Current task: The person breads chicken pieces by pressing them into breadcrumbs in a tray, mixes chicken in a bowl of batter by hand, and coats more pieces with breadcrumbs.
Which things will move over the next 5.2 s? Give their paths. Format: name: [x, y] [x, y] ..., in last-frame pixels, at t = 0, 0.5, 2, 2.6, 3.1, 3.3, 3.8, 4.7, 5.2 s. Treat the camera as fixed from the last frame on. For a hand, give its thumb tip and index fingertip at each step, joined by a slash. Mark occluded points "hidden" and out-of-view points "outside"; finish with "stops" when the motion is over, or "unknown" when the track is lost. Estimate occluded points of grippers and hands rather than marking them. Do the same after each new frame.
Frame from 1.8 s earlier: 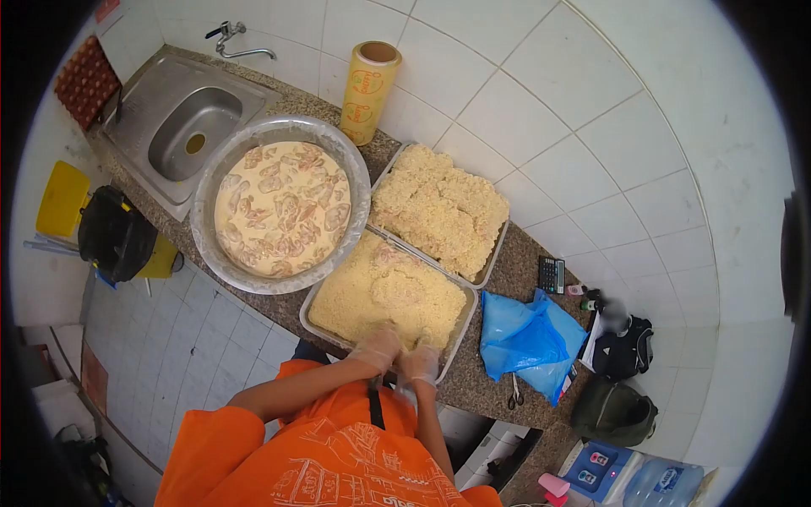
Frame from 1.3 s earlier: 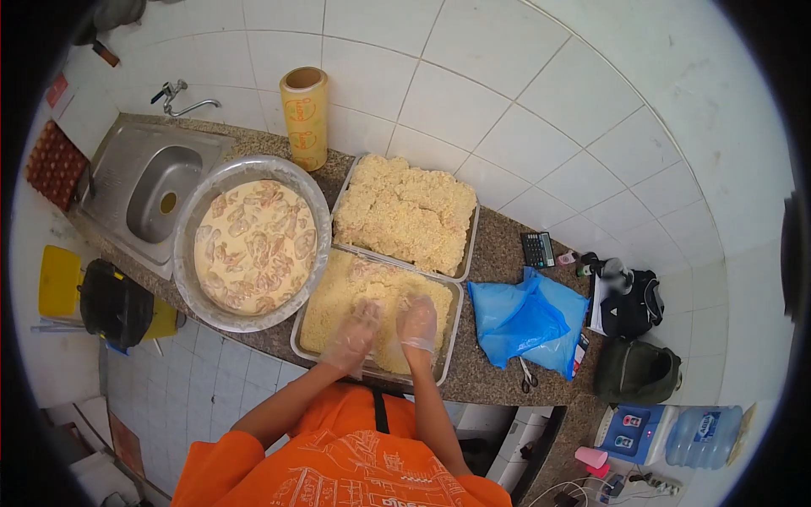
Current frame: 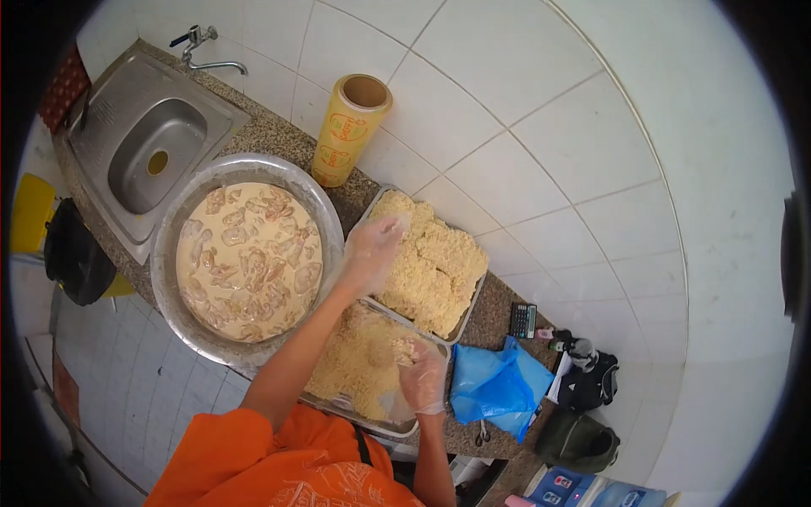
breaded chicken piece: [405, 351] [437, 213] hidden hidden hidden hidden hidden hidden hidden
breaded chicken piece: [359, 317] [359, 317] [386, 328] [378, 354] [386, 361] [384, 369] [388, 358] [380, 359] [367, 359]
left hand: [398, 227]/[397, 226] [419, 179]/[423, 193] [430, 252]/[425, 231] [336, 382]/[336, 369] [367, 382]/[372, 363] [364, 373]/[375, 355] [365, 392]/[371, 365] [355, 388]/[363, 367] [345, 404]/[347, 394]
right hand: [400, 359]/[404, 340] [435, 239]/[439, 218] [379, 334]/[388, 336] [386, 382]/[405, 370] [388, 368]/[400, 355] [397, 367]/[412, 351] [386, 351]/[385, 349] [380, 363]/[390, 355] [373, 385]/[393, 373]

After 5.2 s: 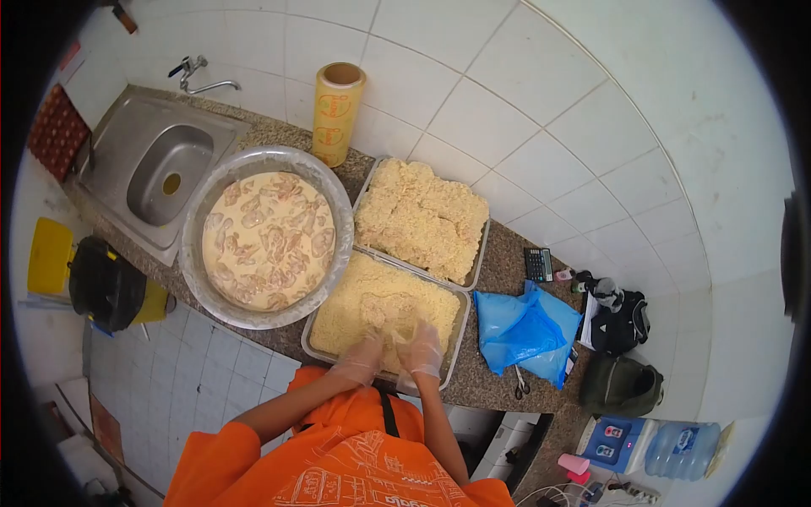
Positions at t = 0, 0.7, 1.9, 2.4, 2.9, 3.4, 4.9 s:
breaded chicken piece: [388, 309] [404, 305] [422, 211] [388, 179] [396, 162] hidden hidden
left hand: [375, 361]/[375, 351] [381, 345]/[380, 318] [372, 139]/[380, 147] [377, 141]/[382, 154] [378, 138]/[390, 149] [412, 158]/[408, 146] [400, 291]/[392, 308]
right hand: [398, 333]/[414, 319] [398, 307]/[409, 304] [425, 226]/[422, 212] [388, 195]/[388, 176] [385, 181]/[393, 159] [425, 184]/[442, 159] [439, 337]/[435, 328]

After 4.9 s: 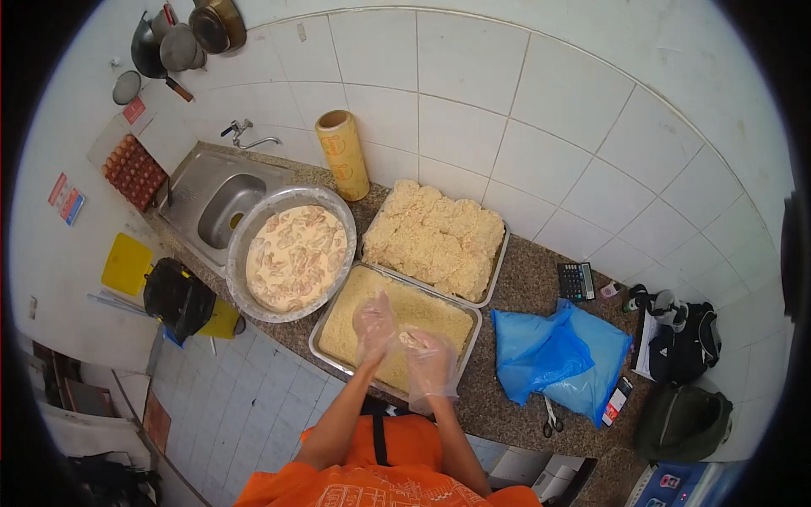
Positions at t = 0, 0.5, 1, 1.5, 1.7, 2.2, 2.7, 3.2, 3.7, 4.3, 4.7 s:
left hand: [386, 297]/[382, 314] [391, 310]/[386, 315] [364, 308]/[363, 311] [321, 288]/[338, 293] [321, 268]/[343, 275] [149, 273]/[165, 268] [164, 263]/[175, 262] [219, 230]/[227, 226] [215, 233]/[226, 231] [224, 234]/[231, 231] [226, 234]/[234, 234]
right hand: [412, 339]/[410, 330] [428, 340]/[425, 326] [390, 295]/[392, 285] [381, 289]/[382, 287] [334, 278]/[343, 275] [359, 301]/[371, 302] [321, 252]/[329, 242] [280, 234]/[280, 224] [272, 229]/[284, 225] [296, 250]/[293, 241] [304, 260]/[311, 251]

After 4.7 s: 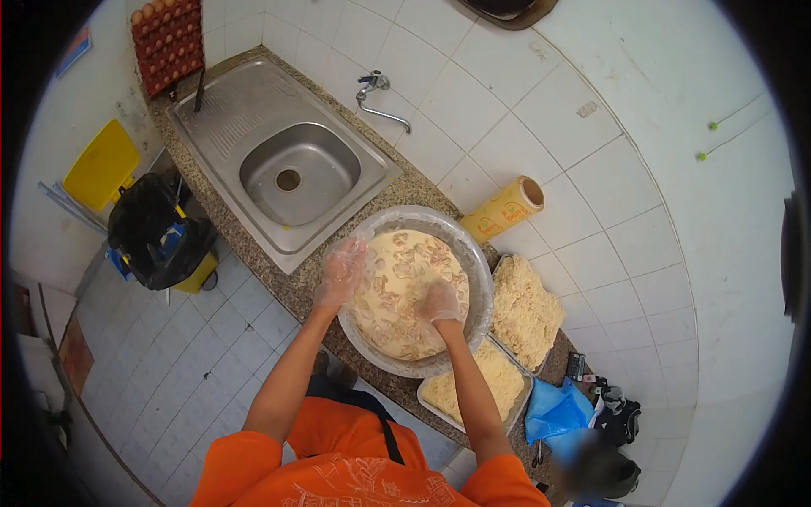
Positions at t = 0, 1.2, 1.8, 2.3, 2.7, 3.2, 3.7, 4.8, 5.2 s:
battered chicken piece: hidden [432, 307] [430, 301] [503, 373] [474, 384] stops
battered chicken piece: hidden hidden hidden hidden [424, 328] [461, 306] [439, 310] [532, 338] [514, 353]
right hand: [420, 299]/[428, 292] [430, 318]/[429, 299] [420, 306]/[430, 293] [496, 369]/[499, 366] [421, 331]/[424, 328] [461, 314]/[466, 304] [434, 314]/[433, 304] [529, 340]/[534, 337] [455, 342]/[459, 335]

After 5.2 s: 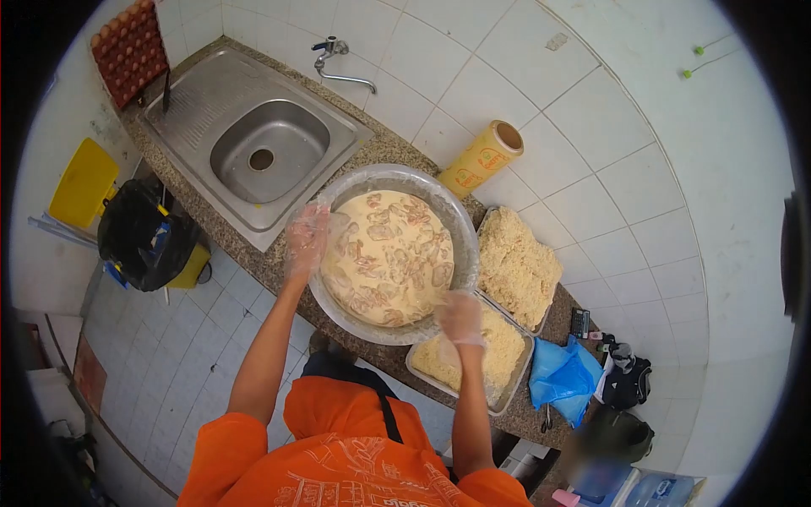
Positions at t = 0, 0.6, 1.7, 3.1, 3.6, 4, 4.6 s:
battered chicken piece: [503, 312] [475, 337] [475, 337] hidden hidden hidden hidden
battered chicken piece: hidden [409, 264] [418, 278] [475, 276] [484, 301] [489, 319] [489, 319]
right hand: [437, 304]/[441, 296] [408, 268]/[414, 262] [403, 280]/[418, 279] [490, 278]/[492, 267] [452, 281]/[458, 277] [443, 266]/[441, 270] [448, 267]/[451, 268]

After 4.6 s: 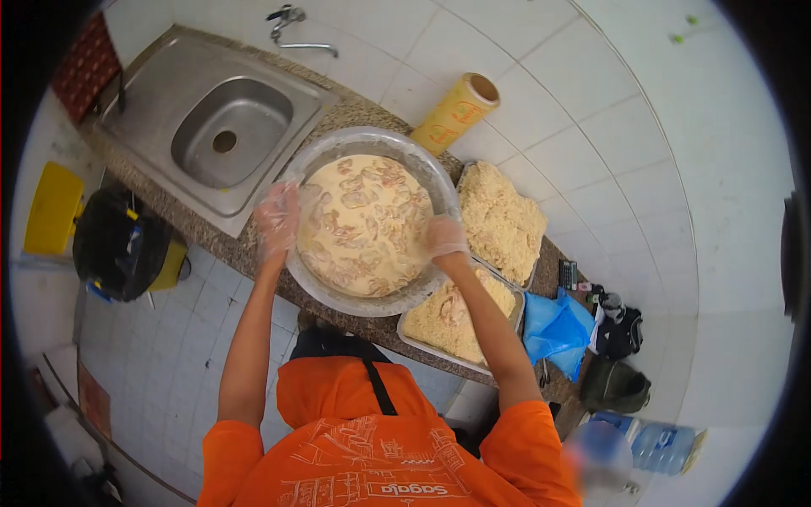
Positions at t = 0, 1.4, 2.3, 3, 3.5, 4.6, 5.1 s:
battered chicken piece: [424, 237] [408, 211] [398, 230] [398, 220] [380, 227] [371, 247] [386, 229]
left hand: [294, 187]/[293, 187] [290, 188]/[292, 188] [312, 195]/[313, 196] [397, 228]/[384, 231] [383, 229]/[377, 236] [377, 234]/[363, 234] [368, 222]/[352, 230]
right hand: [430, 228]/[433, 229] [407, 220]/[412, 203] [390, 236]/[395, 227] [401, 227]/[404, 210] [378, 240]/[379, 240] [378, 263]/[369, 247] [402, 230]/[395, 216]

